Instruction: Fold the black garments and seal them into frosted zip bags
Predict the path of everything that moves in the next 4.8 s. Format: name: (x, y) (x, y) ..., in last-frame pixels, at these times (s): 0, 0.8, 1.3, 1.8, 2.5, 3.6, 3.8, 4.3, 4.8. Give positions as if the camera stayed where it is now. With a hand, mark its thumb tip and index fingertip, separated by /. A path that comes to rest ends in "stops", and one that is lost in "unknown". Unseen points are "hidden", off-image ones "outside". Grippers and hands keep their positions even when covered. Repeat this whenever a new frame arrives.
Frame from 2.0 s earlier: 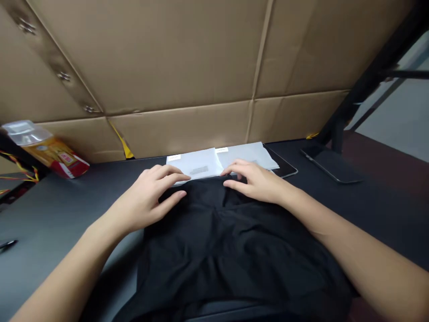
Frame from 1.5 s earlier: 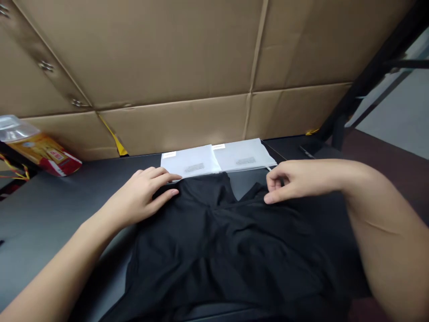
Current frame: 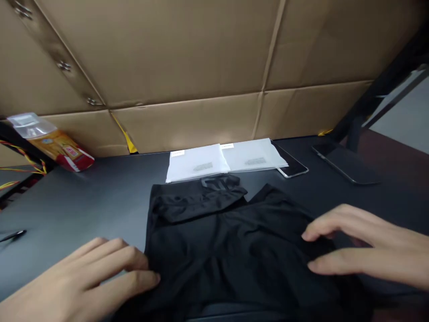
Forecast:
black fabric garment: (235, 249) (244, 237) (251, 234) (251, 232) (209, 236) (173, 269) (217, 255) (210, 230) (210, 230)
frosted zip bag: (196, 163) (196, 163) (196, 163) (196, 163) (196, 163) (196, 163) (196, 163) (196, 161) (216, 170)

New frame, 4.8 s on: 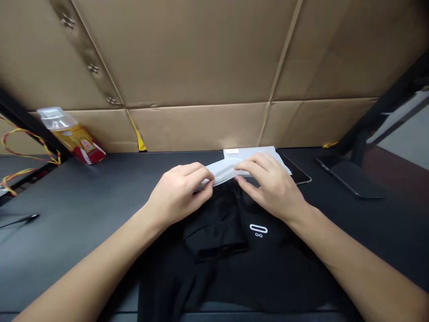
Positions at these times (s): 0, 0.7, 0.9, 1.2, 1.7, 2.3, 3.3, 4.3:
black fabric garment: (216, 228) (216, 228) (216, 228) (216, 228) (216, 228) (208, 239) (192, 242) (182, 250)
frosted zip bag: (222, 171) (202, 205) (204, 239) (190, 230) (169, 221) (151, 206) (155, 248) (173, 256)
left hand: (209, 180)/(211, 185) (201, 176)/(209, 176) (212, 203)/(221, 193) (175, 171)/(179, 196) (170, 163)/(171, 187) (159, 149)/(155, 181) (209, 201)/(201, 215) (206, 190)/(196, 193)
right hand: (240, 175)/(233, 173) (239, 193)/(232, 200) (238, 201)/(232, 210) (238, 208)/(234, 219) (255, 231)/(218, 223) (213, 249)/(188, 234) (192, 243)/(187, 237) (213, 219)/(204, 220)

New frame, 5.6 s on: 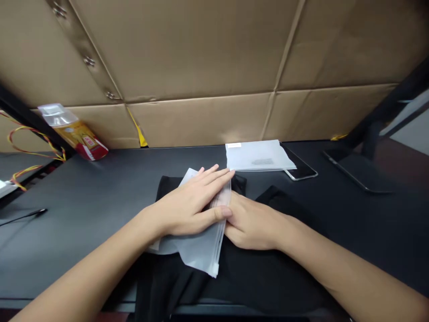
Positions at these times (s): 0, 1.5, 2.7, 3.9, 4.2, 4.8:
black fabric garment: (201, 237) (223, 197) hidden hidden hidden hidden
frosted zip bag: (194, 231) (218, 179) (222, 170) (221, 170) (208, 152) (166, 155)
left hand: (232, 209)/(233, 172) (217, 214)/(240, 187) (217, 184)/(221, 188) (213, 179)/(221, 154) (184, 156)/(203, 147) (186, 164)/(183, 159)
right hand: (216, 219)/(196, 210) (233, 191)/(227, 168) (231, 192)/(228, 188) (248, 169)/(245, 172) (250, 163)/(244, 161) (270, 194)/(283, 191)

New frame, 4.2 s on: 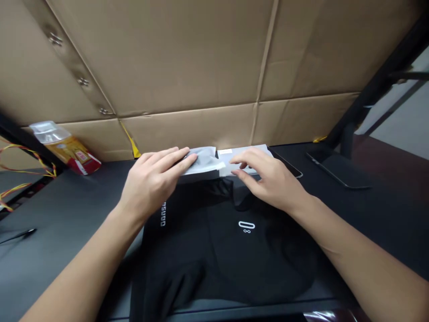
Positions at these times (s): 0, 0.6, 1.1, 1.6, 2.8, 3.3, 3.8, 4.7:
black fabric garment: (221, 243) (221, 243) (219, 244) (217, 242) (218, 240) (220, 253) (229, 263) (219, 241)
frosted zip bag: (200, 161) (161, 166) (150, 171) stops
left hand: (177, 166)/(194, 157) (180, 173)/(177, 168) (188, 191)/(187, 187) (186, 191)/(189, 186) (173, 188)/(177, 188) (147, 304)/(169, 257) (148, 253)/(151, 243) (207, 204)/(226, 210)
right hand: (237, 170)/(232, 168) (260, 197)/(272, 193) (245, 216)/(250, 223) (230, 188)/(230, 179) (236, 184)/(233, 188) unknown

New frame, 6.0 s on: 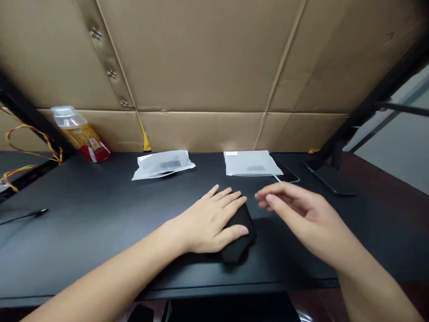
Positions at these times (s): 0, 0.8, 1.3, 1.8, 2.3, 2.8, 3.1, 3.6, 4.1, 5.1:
black fabric garment: (235, 233) (236, 233) (236, 233) (236, 233) (237, 253) (240, 238) (241, 231) (242, 226) (240, 226) (232, 215)
frosted zip bag: (251, 163) (221, 189) (217, 179) (209, 210) (200, 213) (209, 233) (201, 235) (203, 222) (208, 219) (210, 207)
left hand: (245, 229)/(247, 200) (227, 188)/(225, 187) (212, 183)/(220, 187) (219, 188)/(208, 192) (214, 181)/(203, 189) (235, 209)/(221, 209) (229, 199)/(227, 207) (232, 209)/(226, 215) (227, 213)/(223, 215) (227, 202)/(228, 179)
right hand: (266, 194)/(256, 194) (239, 182)/(231, 186) (235, 184)/(226, 183) (245, 189)/(240, 198) (241, 302)/(238, 225) unknown

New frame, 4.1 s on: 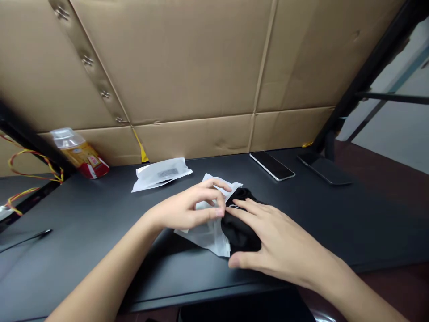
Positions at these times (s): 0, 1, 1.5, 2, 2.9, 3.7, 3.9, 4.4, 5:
black fabric garment: (239, 227) (232, 218) (228, 215) (225, 213) (226, 228) (220, 223) (219, 203) (219, 198) (221, 190)
frosted zip bag: (208, 224) (209, 210) (213, 200) (208, 196) (202, 217) (203, 212) (215, 181) (214, 174) (219, 174)
left hand: (224, 215)/(220, 218) (224, 205)/(224, 182) (217, 197)/(220, 176) (217, 197)/(219, 177) (216, 210)/(219, 184) (219, 208)/(228, 184) (222, 211)/(228, 180) (214, 209)/(221, 180) (218, 193)/(213, 172)
right hand: (233, 246)/(225, 209) (230, 221)/(224, 221) (223, 208)/(215, 213) (221, 215)/(213, 211) (230, 224)/(219, 230) (221, 227)/(214, 214) (221, 202)/(217, 195) (232, 202)/(224, 183) (237, 188)/(234, 183)

